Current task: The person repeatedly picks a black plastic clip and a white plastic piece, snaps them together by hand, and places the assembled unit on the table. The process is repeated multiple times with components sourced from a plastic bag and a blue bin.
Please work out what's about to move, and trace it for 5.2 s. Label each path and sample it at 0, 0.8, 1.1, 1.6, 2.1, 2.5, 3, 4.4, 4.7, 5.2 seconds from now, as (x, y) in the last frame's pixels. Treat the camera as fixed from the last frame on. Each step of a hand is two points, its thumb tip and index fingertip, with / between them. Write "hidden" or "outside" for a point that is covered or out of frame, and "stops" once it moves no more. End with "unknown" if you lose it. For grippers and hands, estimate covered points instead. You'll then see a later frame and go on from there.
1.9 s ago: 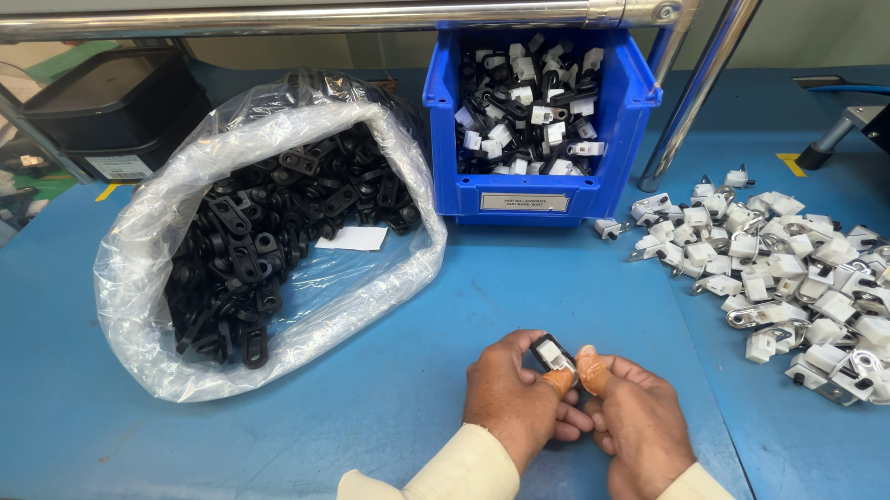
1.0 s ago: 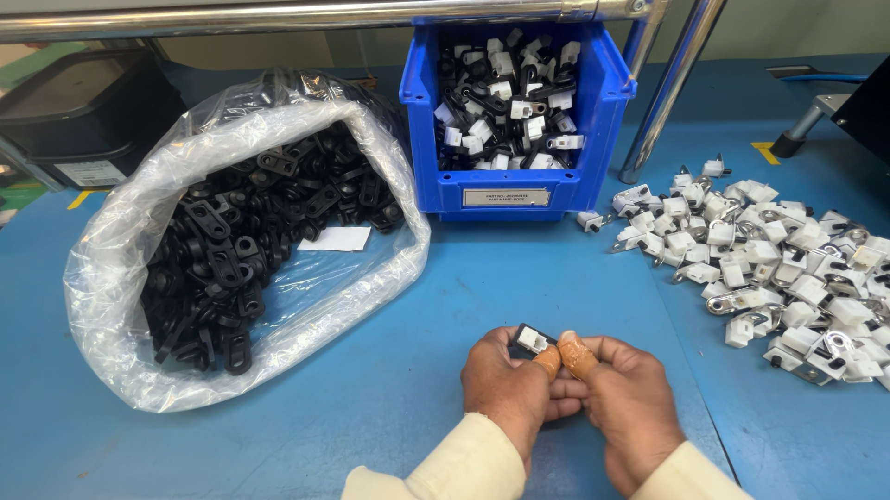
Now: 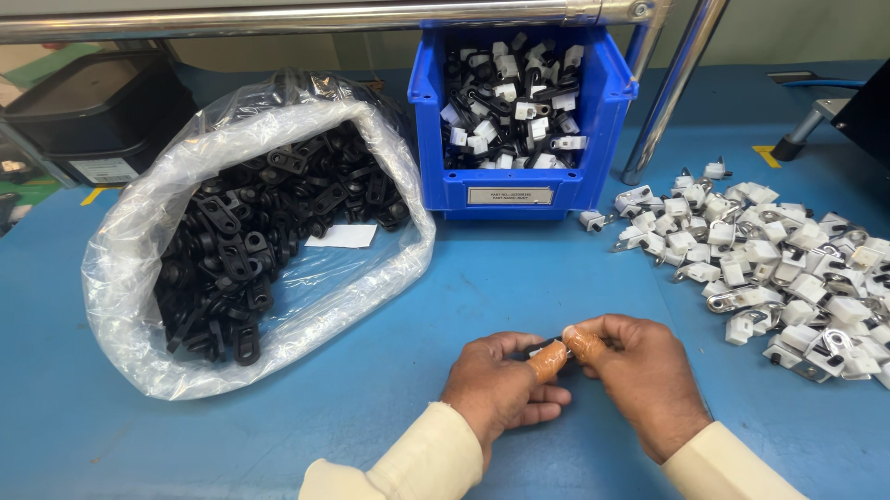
black and white clip assembly: (547, 350) (578, 351) (570, 347) (561, 341) (532, 349) (496, 56) hidden hidden hidden hidden
black plastic clip: hidden hidden hidden hidden hidden hidden (240, 300) (493, 370) (494, 378) (500, 379)
white plastic piece with metal tab: hidden hidden hidden hidden hidden hidden hidden (671, 341) (666, 360) (658, 345)
left hand: (556, 349)/(551, 350) (577, 353)/(574, 362) (569, 349)/(576, 362) (569, 348)/(556, 351) (530, 365)/(524, 350) (444, 369)/(445, 360) (241, 301)/(231, 284) (491, 348)/(486, 354) (488, 350)/(477, 351) (492, 350)/(478, 361)
right hand: (569, 332)/(564, 342) (622, 329)/(592, 348) (589, 339)/(577, 350) (588, 333)/(575, 330) (559, 337)/(549, 340) (532, 136)/(542, 122) (571, 359)/(568, 352) (690, 340)/(698, 342) (645, 381)/(657, 347) (642, 356)/(655, 320)

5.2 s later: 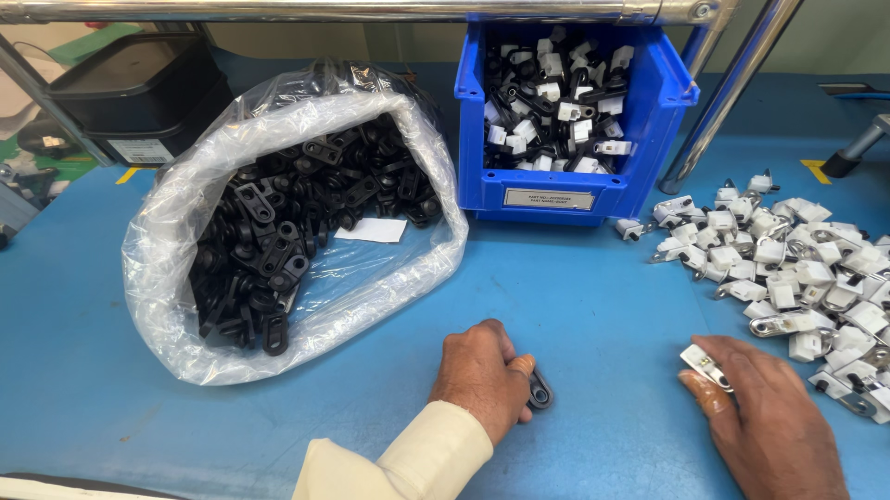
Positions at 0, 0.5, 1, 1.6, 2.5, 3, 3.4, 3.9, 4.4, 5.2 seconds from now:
black plastic clip: (538, 390) (544, 401) (547, 403) (610, 380) (595, 367) hidden hidden hidden (609, 378) (602, 374)
white plastic piece with metal tab: (704, 365) (697, 350) (654, 355) (629, 354) (614, 368) (617, 361) (610, 365) (606, 353) (605, 350) (608, 359)
left hand: (531, 359)/(516, 370) (539, 376)/(517, 383) (543, 377)/(520, 382) (597, 356)/(578, 360) (581, 359)/(584, 374) (585, 360)/(585, 373) (582, 359)/(581, 371) (587, 354)/(576, 361) (602, 374)/(581, 378) (601, 378)/(575, 372)
right hand: (686, 376)/(702, 339) (693, 371)/(714, 331) (647, 369)/(667, 338) (631, 367)/(635, 342) (610, 377)/(622, 350) (606, 371)/(622, 343) (602, 376)/(612, 346) (602, 369)/(601, 335) (606, 355)/(597, 335) (600, 365)/(605, 340)

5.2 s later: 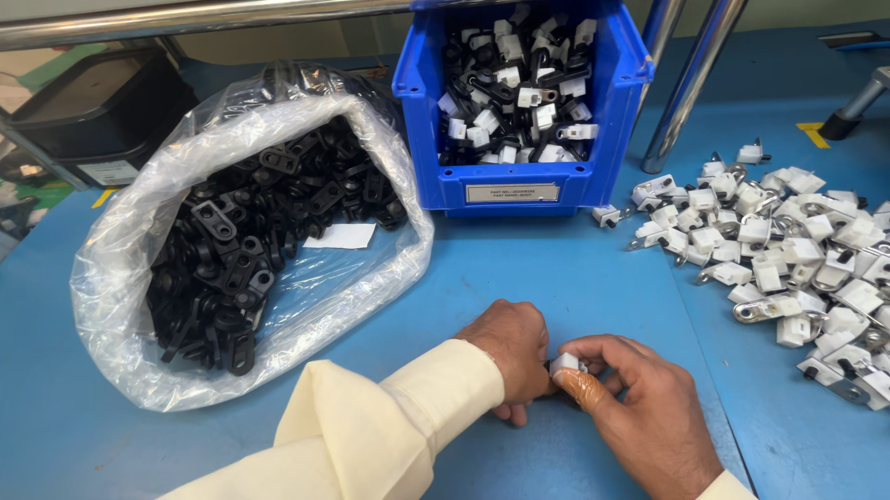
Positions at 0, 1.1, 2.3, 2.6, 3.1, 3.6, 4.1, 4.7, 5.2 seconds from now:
black plastic clip: (560, 382) (564, 390) (560, 389) (557, 384) (550, 375) (526, 361) (535, 381) (528, 362) (541, 354)
white plastic piece with metal tab: (566, 365) (567, 353) (565, 357) (560, 365) (563, 375) (529, 369) (537, 382) (531, 369) (545, 358)
left hand: (558, 387)/(531, 381) (541, 384)/(527, 374) (554, 376)/(538, 386) (560, 383)/(549, 361) (579, 399)/(560, 368) (543, 395)/(530, 352) (547, 398)/(540, 359) (536, 386)/(529, 338) (550, 376)/(540, 335)
right hand: (559, 372)/(565, 344) (563, 367)/(563, 342) (565, 358)/(565, 344) (562, 360)/(567, 365) (563, 358)/(569, 370) (559, 366)/(559, 374) (555, 363)/(552, 387) (565, 398)/(561, 381) (578, 354)/(563, 368)

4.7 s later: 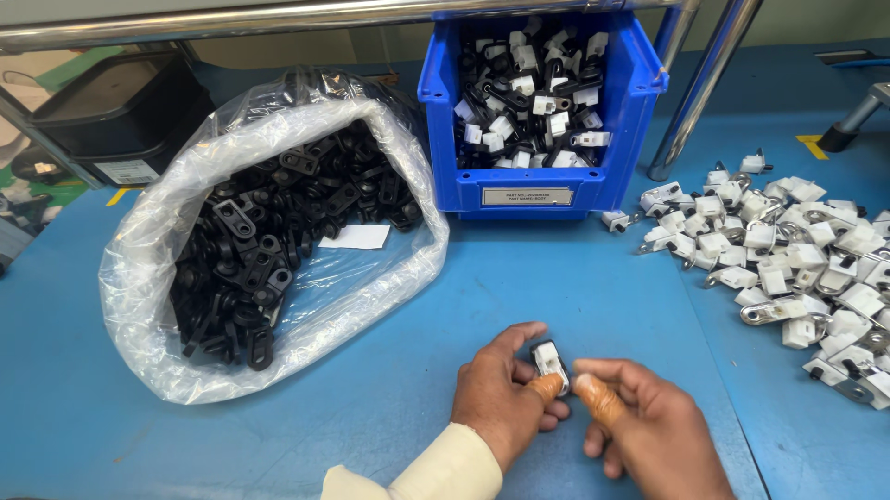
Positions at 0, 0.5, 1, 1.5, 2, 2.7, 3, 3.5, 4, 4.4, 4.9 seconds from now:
black plastic clip: (547, 357) (559, 350) (550, 340) (573, 361) (576, 339) (568, 346) (572, 339) (570, 359) stops
white plastic piece with metal tab: (549, 364) (563, 354) (551, 346) (571, 368) (574, 347) (570, 349) (571, 342) (569, 364) (571, 366) (576, 364) (575, 357)
left hand: (555, 380)/(547, 335) (570, 370)/(559, 331) (563, 359)/(544, 332) (575, 377)/(565, 355) (571, 354)/(567, 359) (572, 361)/(564, 362) (567, 349)/(566, 360) (578, 371)/(561, 369) (579, 374)/(557, 371) (585, 371)/(566, 366) (568, 378)/(563, 350)
right hand: (581, 393)/(576, 378) (595, 351)/(579, 365) (588, 348)/(576, 358) (594, 338)/(587, 355) (599, 338)/(591, 361) (594, 348)/(575, 355) (587, 356)/(579, 368) (590, 347)/(589, 356) (611, 345)/(591, 348) (608, 371)/(596, 343) (610, 351)/(598, 355)

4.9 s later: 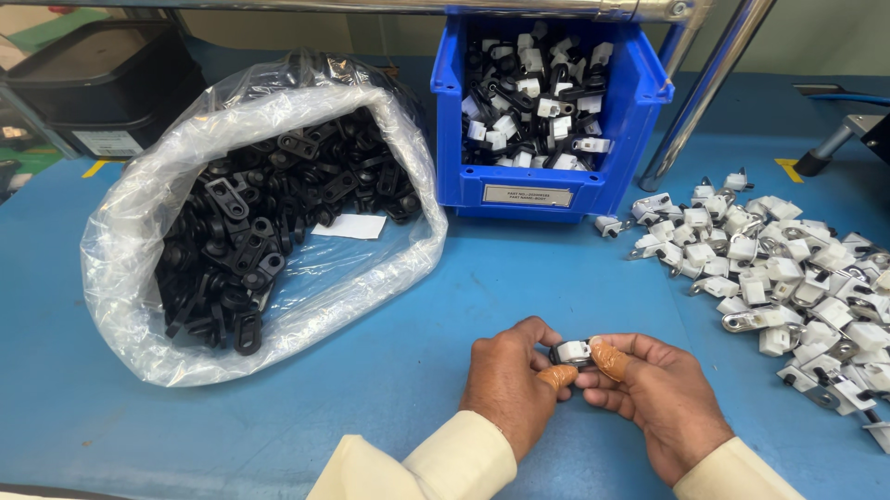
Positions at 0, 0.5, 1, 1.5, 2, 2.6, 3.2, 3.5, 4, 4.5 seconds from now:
black plastic clip: (570, 357) (526, 356) hidden hidden hidden hidden hidden hidden hidden hidden
white plastic piece with metal tab: (572, 353) (528, 347) hidden hidden hidden hidden hidden hidden hidden hidden
black plastic clip: hidden hidden hidden hidden hidden hidden (420, 283) (476, 352) (469, 364) (500, 382)
white plastic piece with metal tab: hidden hidden hidden hidden hidden (659, 386) (624, 363) (614, 361) (565, 341) (513, 349)
left hand: (566, 372)/(561, 346) (520, 393)/(508, 344) (428, 389)/(430, 372) (390, 349)/(389, 338) (368, 326)/(369, 315) (269, 274)/(275, 244) (427, 298)/(418, 287) (490, 403)/(475, 373) (481, 352)/(454, 338) (490, 360)/(472, 358)
right hand: (604, 349)/(592, 353) (553, 313)/(547, 319) (578, 302)/(576, 292) (780, 390)/(786, 383) (802, 415)/(809, 408) (646, 399)/(654, 366) (609, 371)/(625, 342) (599, 373)/(616, 344) (557, 356)/(562, 325) (514, 366)/(520, 336)

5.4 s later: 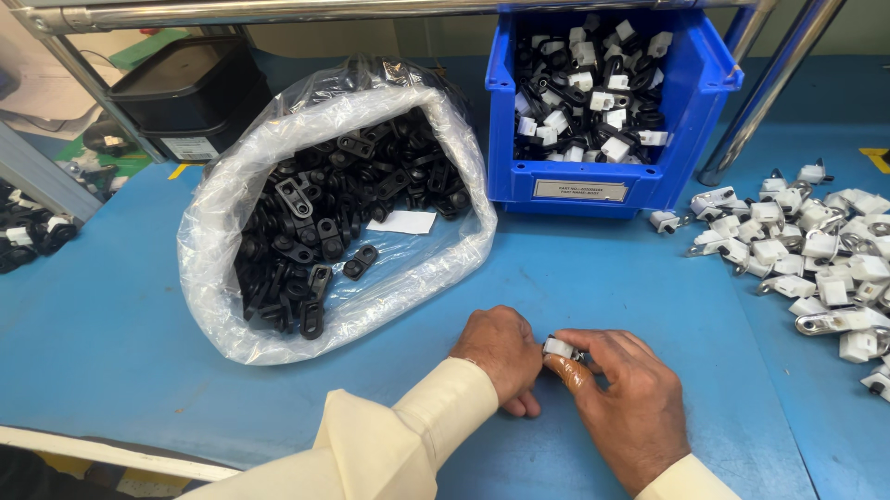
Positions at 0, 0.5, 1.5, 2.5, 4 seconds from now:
black plastic clip: (542, 356) (542, 359) (542, 346) (563, 355) (567, 363)
left hand: (537, 349)/(535, 366) (535, 338)/(530, 353) (543, 364)/(533, 361) (545, 370)/(535, 368) (558, 356)/(548, 379)
right hand: (558, 363)/(563, 335) (552, 371)/(556, 349) (562, 351)/(544, 316) (560, 333)/(549, 310) (559, 331)/(560, 320)

